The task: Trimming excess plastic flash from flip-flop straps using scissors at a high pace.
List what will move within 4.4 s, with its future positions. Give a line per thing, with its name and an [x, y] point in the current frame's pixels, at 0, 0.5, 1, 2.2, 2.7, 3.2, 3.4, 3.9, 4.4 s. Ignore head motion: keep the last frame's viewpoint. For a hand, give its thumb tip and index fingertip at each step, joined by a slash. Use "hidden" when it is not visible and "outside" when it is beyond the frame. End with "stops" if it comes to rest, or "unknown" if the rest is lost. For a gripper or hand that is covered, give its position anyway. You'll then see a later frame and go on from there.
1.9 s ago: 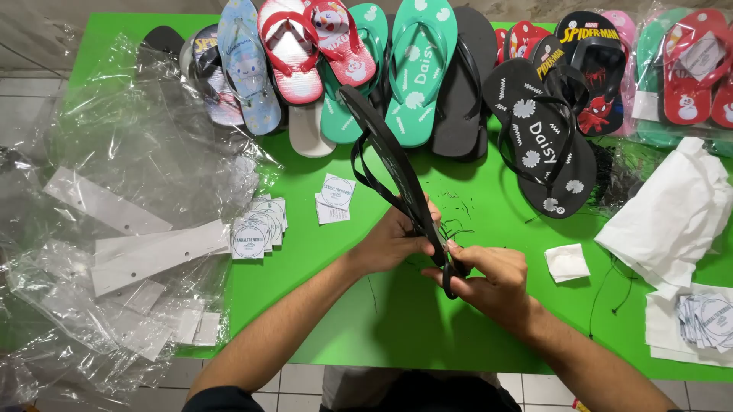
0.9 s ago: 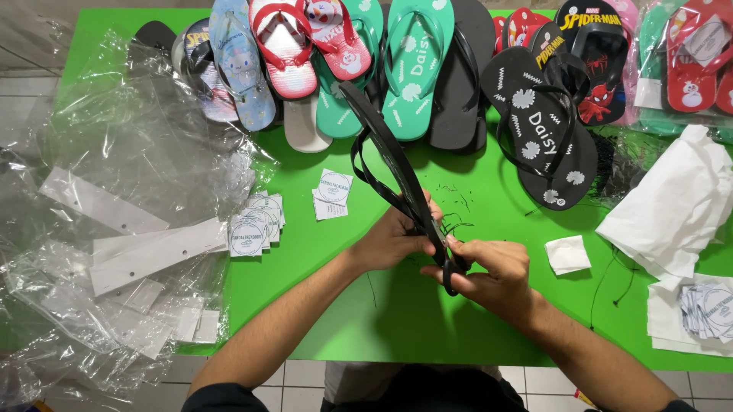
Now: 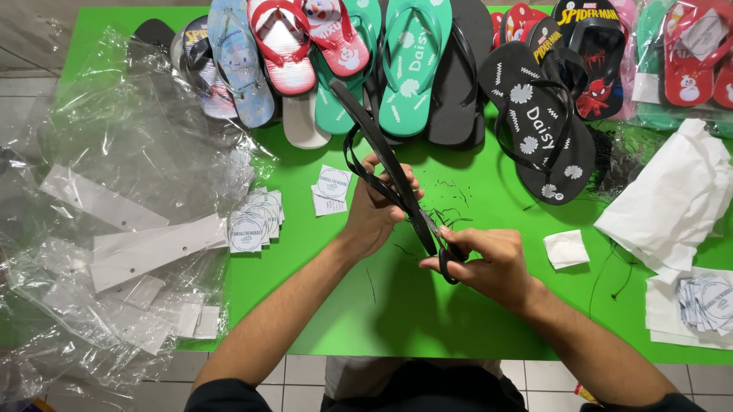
black Daisy flip-flop: [389, 161] [379, 172] stops
left hand: [403, 215]/[389, 157] [404, 198]/[393, 174] [407, 199]/[393, 179] [400, 200]/[388, 181] [403, 205]/[392, 183] [398, 202]/[390, 178] [399, 204]/[390, 178] [403, 211]/[392, 185] [396, 207]/[391, 184]
right hand: [428, 256]/[442, 238] [427, 261]/[438, 240] [425, 260]/[439, 243] [424, 259]/[438, 239] [420, 266]/[436, 247] stops

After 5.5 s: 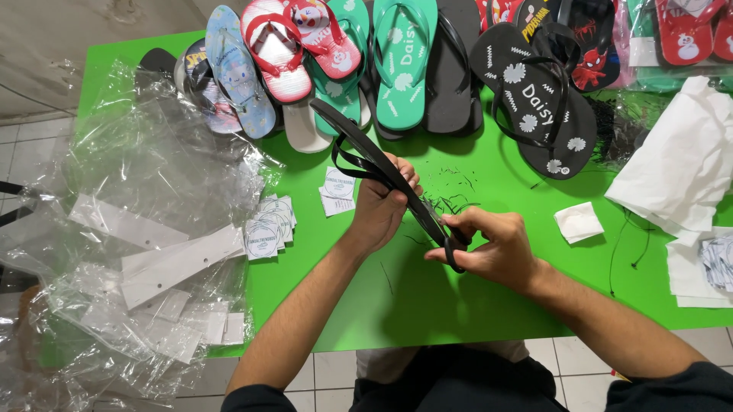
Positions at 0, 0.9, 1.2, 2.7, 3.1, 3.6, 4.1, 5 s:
left hand: [406, 191]/[393, 175] [405, 190]/[396, 177] [404, 189]/[395, 177] [410, 192]/[405, 178] stops

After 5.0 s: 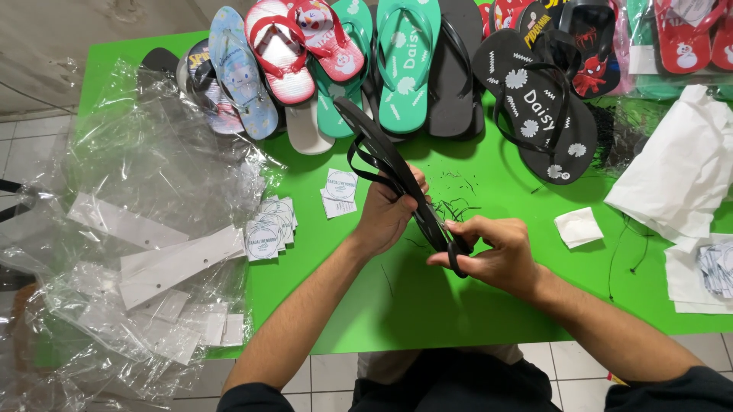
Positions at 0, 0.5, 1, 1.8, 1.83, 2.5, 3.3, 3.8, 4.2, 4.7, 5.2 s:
black Daisy flip-flop: [393, 167] [391, 166] [393, 166] [402, 171] [403, 171] [406, 177] stops
black-handled scissors: [450, 238] [451, 238] [450, 230] [452, 229] [452, 229] [458, 223] [455, 227] stops
right hand: [433, 253]/[450, 230] [435, 255]/[450, 231] [435, 262]/[446, 228] [447, 234]/[448, 215] [446, 234]/[447, 215] [452, 226]/[453, 213] [450, 232]/[446, 218] [446, 232]/[449, 221] stops

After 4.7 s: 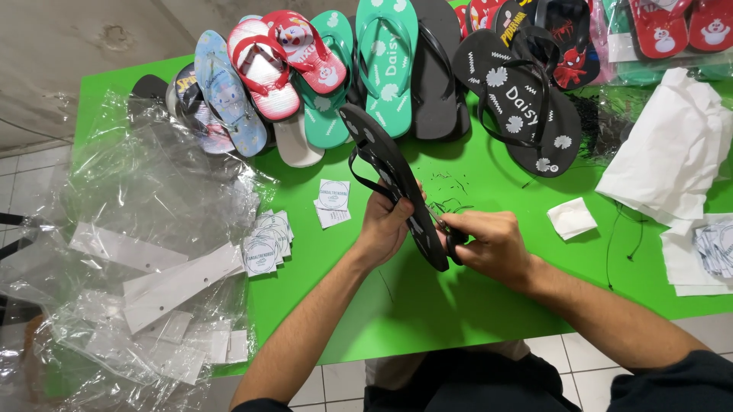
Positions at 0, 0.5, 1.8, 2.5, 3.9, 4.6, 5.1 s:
black Daisy flip-flop: [395, 182] [397, 183] [395, 181] [369, 172] [377, 163] [373, 157] [372, 159]
black-handled scissors: [447, 231] [445, 231] [448, 231] [458, 224] [442, 246] [450, 230] [451, 223]
left hand: [408, 197]/[409, 189] [405, 196]/[407, 192] [403, 195]/[404, 189] [395, 192]/[380, 175] [414, 206]/[397, 164] [415, 201]/[390, 162] [407, 197]/[379, 168]
right hand: [436, 234]/[434, 222] [436, 234]/[435, 224] [435, 231]/[440, 226] [436, 237]/[441, 218] [424, 246]/[426, 229] [429, 239]/[435, 213] [430, 236]/[435, 209]

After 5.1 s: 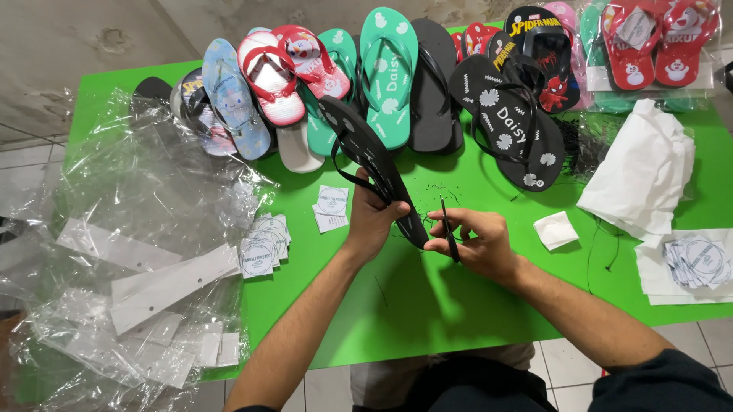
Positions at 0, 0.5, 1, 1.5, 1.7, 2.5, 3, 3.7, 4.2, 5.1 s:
black Daisy flip-flop: [374, 167] [380, 167] [388, 168] [393, 172] [405, 191] [441, 202] [400, 179] [374, 178] [362, 178] [365, 184]
black-handled scissors: [448, 230] [447, 234] [444, 234] [451, 234] [474, 212] [502, 189] [492, 191] [461, 213] [454, 215] [454, 218]
left hand: [407, 204]/[380, 176] [413, 207]/[382, 178] [416, 205]/[388, 180] [415, 221]/[405, 179] [328, 201]/[426, 158] [432, 248]/[440, 214] [424, 223]/[415, 194] [415, 211]/[406, 188] [396, 201]/[388, 180] [402, 207]/[397, 185]
right hand: [428, 242]/[434, 216] [428, 241]/[433, 220] [427, 251]/[434, 223] [432, 239]/[440, 218] [456, 207]/[465, 191] [476, 180]/[493, 161] [462, 202]/[472, 183] [440, 229]/[454, 201] [447, 223]/[450, 207] [451, 222]/[455, 212]

